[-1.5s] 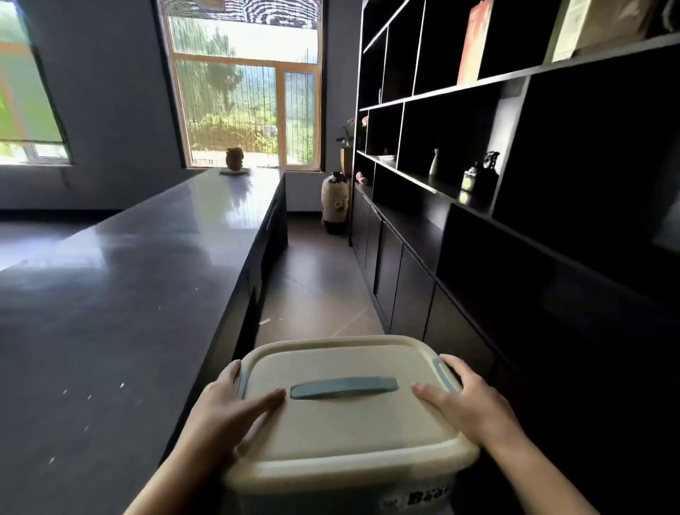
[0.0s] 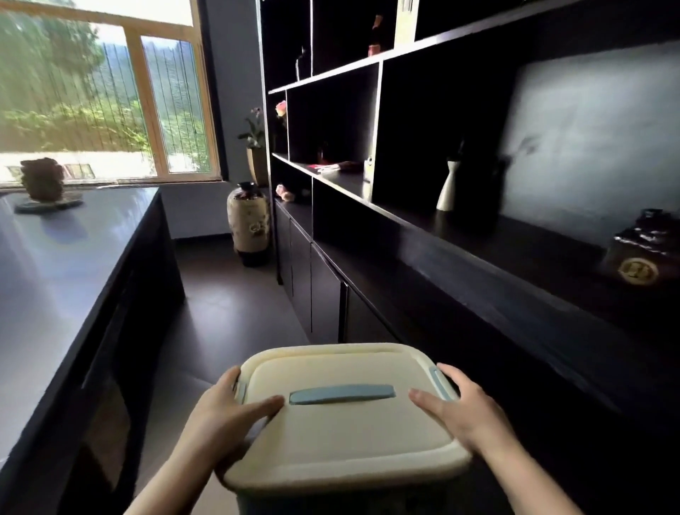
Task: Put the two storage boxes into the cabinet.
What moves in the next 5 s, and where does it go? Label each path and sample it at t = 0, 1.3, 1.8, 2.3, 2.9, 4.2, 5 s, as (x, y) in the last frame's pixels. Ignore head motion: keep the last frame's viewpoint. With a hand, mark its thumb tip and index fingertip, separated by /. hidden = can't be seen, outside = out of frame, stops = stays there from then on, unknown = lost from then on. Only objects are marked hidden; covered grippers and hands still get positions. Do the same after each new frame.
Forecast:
blue storage box with cream lid: (345, 423) (351, 260) (359, 252) (355, 242) hidden hidden hidden
left hand: (283, 398)/(254, 372) (339, 244)/(334, 233) (350, 239)/(357, 228) (367, 249)/(377, 241) (440, 432)/(476, 444) unknown
right hand: (410, 391)/(436, 364) (373, 261)/(395, 263) (378, 252)/(398, 257) (375, 255)/(395, 253) (406, 485)/outside unknown

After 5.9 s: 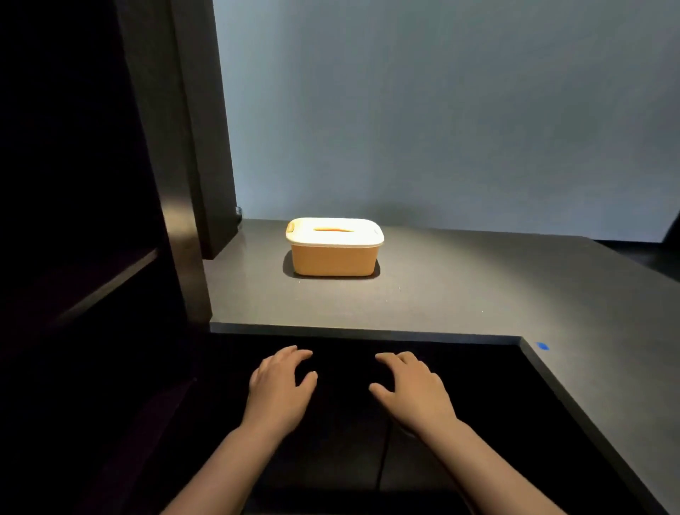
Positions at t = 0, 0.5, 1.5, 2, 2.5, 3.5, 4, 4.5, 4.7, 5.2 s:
orange storage box with cream lid: (335, 246) (335, 246) (336, 248) (316, 265) (265, 366) hidden hidden hidden hidden hidden
left hand: (315, 367)/(311, 344) (305, 258)/(302, 247) (306, 229)/(290, 222) (284, 255)/(252, 252) (251, 385)/(169, 430) unknown
right hand: (370, 377)/(375, 345) (361, 258)/(368, 244) (360, 230)/(375, 224) (334, 241)/(337, 231) (266, 315)/(246, 300) unknown

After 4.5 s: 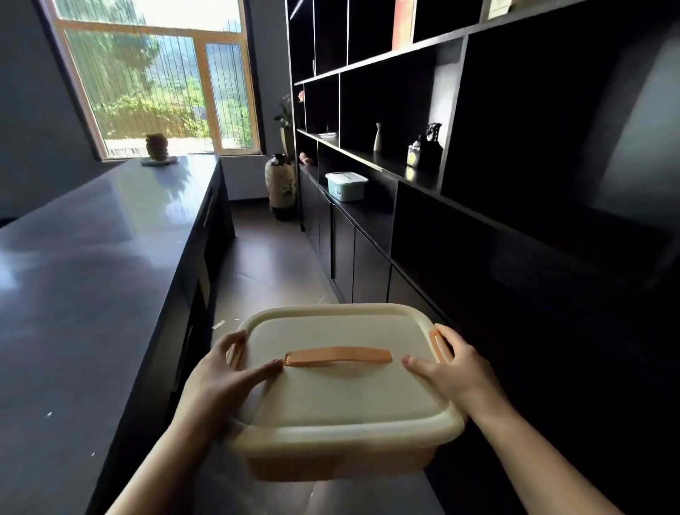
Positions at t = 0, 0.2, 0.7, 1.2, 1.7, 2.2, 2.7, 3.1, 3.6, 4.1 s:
orange storage box with cream lid: (340, 384) (325, 329) (312, 253) (294, 212) (327, 198) (353, 198) (359, 195) stops
left hand: (282, 362)/(250, 328) (278, 309)/(252, 288) (282, 243)/(262, 235) (273, 201)/(262, 196) (311, 187)/(304, 181) (343, 188)/(341, 183) (354, 186)/(358, 184) (352, 186)/(359, 186) (353, 186)/(359, 184) (320, 198)/(328, 195)
right hand: (403, 355)/(432, 321) (373, 304)/(400, 282) (342, 237)/(361, 227) (317, 206)/(334, 202) (345, 193)/(361, 192) (362, 198)/(382, 198) (357, 191)/(368, 188) (353, 191)/(361, 188) (359, 193)/(366, 189) (322, 196)/(326, 191)

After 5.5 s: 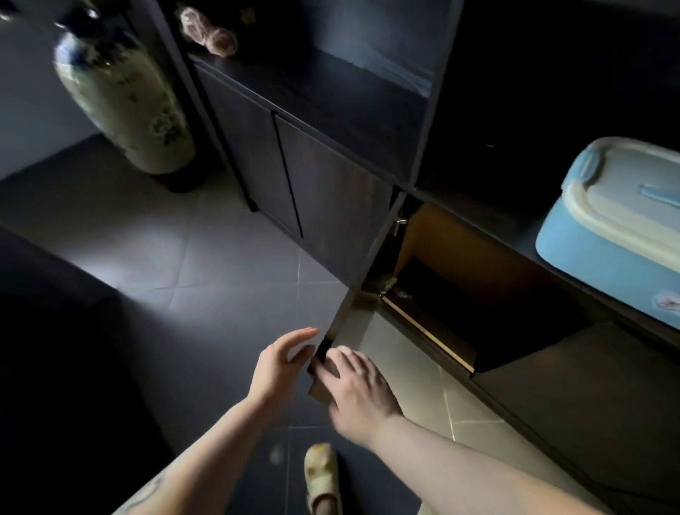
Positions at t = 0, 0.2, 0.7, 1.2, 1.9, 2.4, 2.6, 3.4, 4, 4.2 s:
blue storage box with cream lid: (622, 228) (622, 228) (622, 228) (622, 228) (622, 228) (622, 228) (622, 228) (622, 228) (657, 236) (657, 239)
dark cabinet door: (356, 303) (340, 295) (342, 275) stops
dark cabinet door: (584, 409) (584, 409) (584, 409) (584, 409) (617, 449) outside outside outside stops
left hand: (312, 348)/(318, 331) (265, 343)/(272, 330) (320, 299)/(323, 283) (567, 348)/(576, 328) (575, 384)/(592, 389) outside outside (679, 494)/outside (608, 202)/(589, 173) (599, 200)/(595, 158)
right hand: (331, 409)/(315, 364) (302, 355)/(271, 318) (368, 323)/(359, 285) (620, 377)/(625, 348) (600, 379)/(601, 372) outside outside outside outside outside

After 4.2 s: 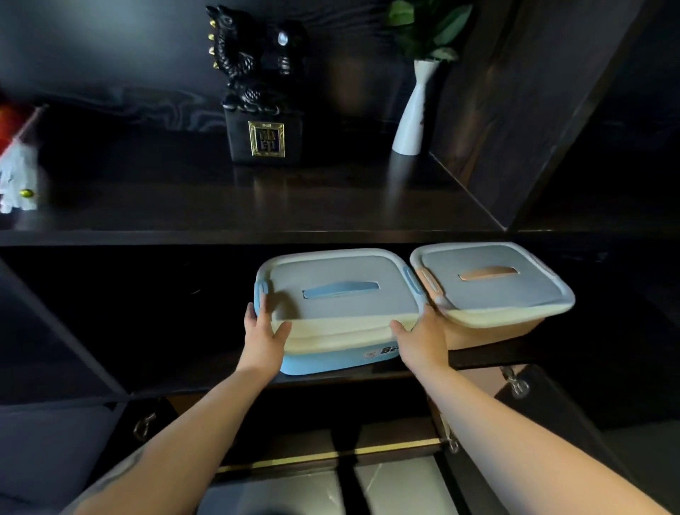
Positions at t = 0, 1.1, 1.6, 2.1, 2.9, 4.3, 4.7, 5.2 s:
blue storage box with cream lid: (340, 309) (294, 455) (287, 506) (290, 447) (279, 422) hidden hidden (287, 423)
orange storage box with cream lid: (490, 291) hidden hidden hidden hidden (490, 295) (486, 296) (480, 386)
left hand: (285, 320)/(263, 290) (189, 493)/(159, 466) outside (256, 469)/(237, 450) (277, 447)/(268, 429) (460, 295)/(430, 266) (442, 290)/(411, 266) (410, 388)/(376, 353)
right hand: (393, 320)/(422, 304) (366, 451)/(393, 402) (335, 490)/(344, 455) (325, 437)/(336, 418) (297, 440)/(296, 420) (521, 285)/(530, 266) (514, 284)/(529, 266) (523, 374)/(542, 341)

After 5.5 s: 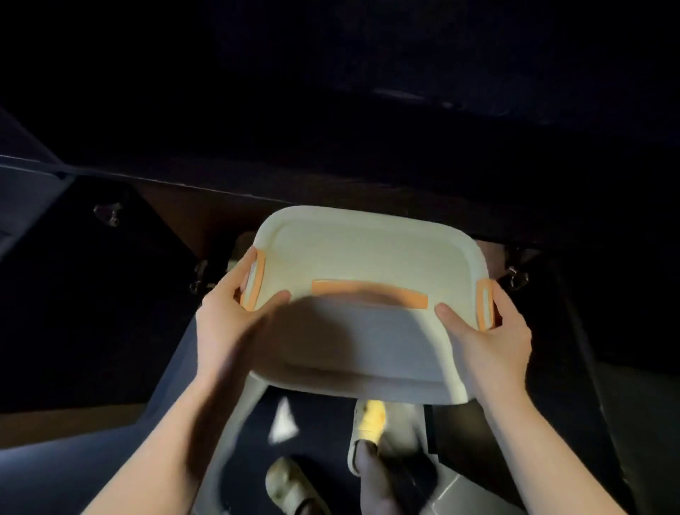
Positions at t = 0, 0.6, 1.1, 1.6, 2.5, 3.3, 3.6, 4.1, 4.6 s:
orange storage box with cream lid: (369, 306) (369, 323) (365, 297) (358, 286) (369, 288) stops
dark cabinet door: (90, 308) (90, 308) (90, 308) (90, 308) (21, 333) (79, 345) (157, 288) (207, 295) (271, 313)
dark cabinet door: (547, 372) (547, 372) (547, 372) (547, 372) (547, 372) (547, 372) (547, 372) (547, 372) (545, 413)
left hand: (286, 293)/(251, 244) (335, 330)/(319, 303) (341, 298)/(328, 275) (350, 300)/(348, 285) outside (166, 399)/(161, 378) (272, 322)/(257, 283) (360, 332)/(340, 287) outside/(531, 476)
right hand: (439, 307)/(481, 278) (403, 337)/(426, 318) (394, 301)/(412, 289) (361, 304)/(363, 289) (93, 364)/(61, 332) (131, 368)/(113, 360) (263, 271)/(232, 249) (491, 362)/(499, 318) (588, 503)/(613, 459)

